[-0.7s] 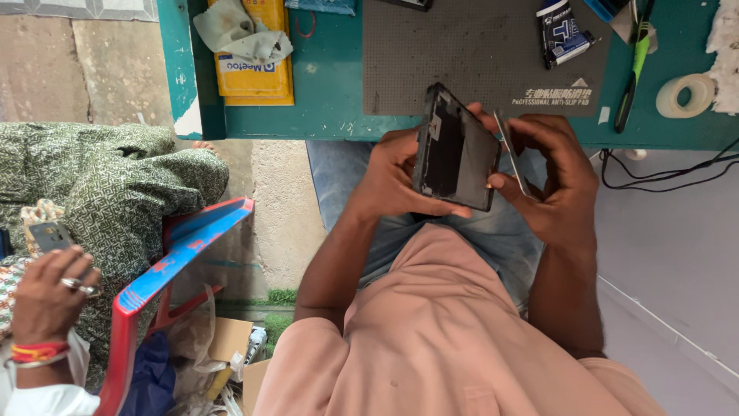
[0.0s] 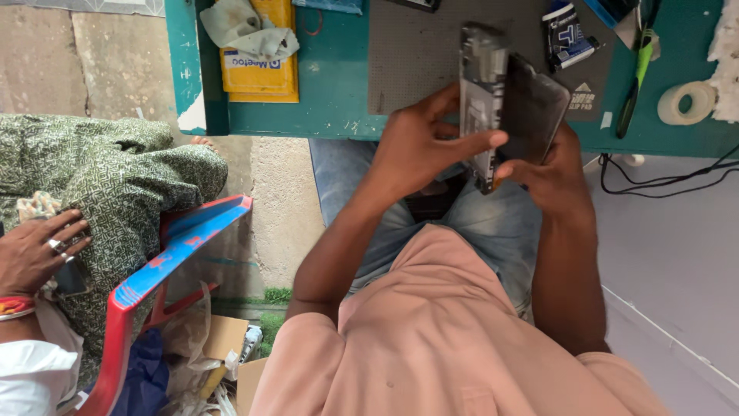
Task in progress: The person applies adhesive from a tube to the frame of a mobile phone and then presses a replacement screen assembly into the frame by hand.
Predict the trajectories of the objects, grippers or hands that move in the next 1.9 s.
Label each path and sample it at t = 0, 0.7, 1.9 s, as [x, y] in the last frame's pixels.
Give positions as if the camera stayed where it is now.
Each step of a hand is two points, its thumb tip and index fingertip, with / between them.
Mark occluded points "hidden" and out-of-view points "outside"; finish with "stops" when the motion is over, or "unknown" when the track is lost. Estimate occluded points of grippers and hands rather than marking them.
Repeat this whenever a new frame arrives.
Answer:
phone frame with exposed circuitry: [483, 106] [542, 92] [559, 92]
replacement screen assembly: [533, 112] [605, 91] [627, 83]
left hand: [497, 143]/[477, 85] [479, 130]/[473, 90] [493, 170]/[487, 160]
right hand: [501, 170]/[512, 109] [541, 159]/[560, 66] [561, 159]/[555, 80]

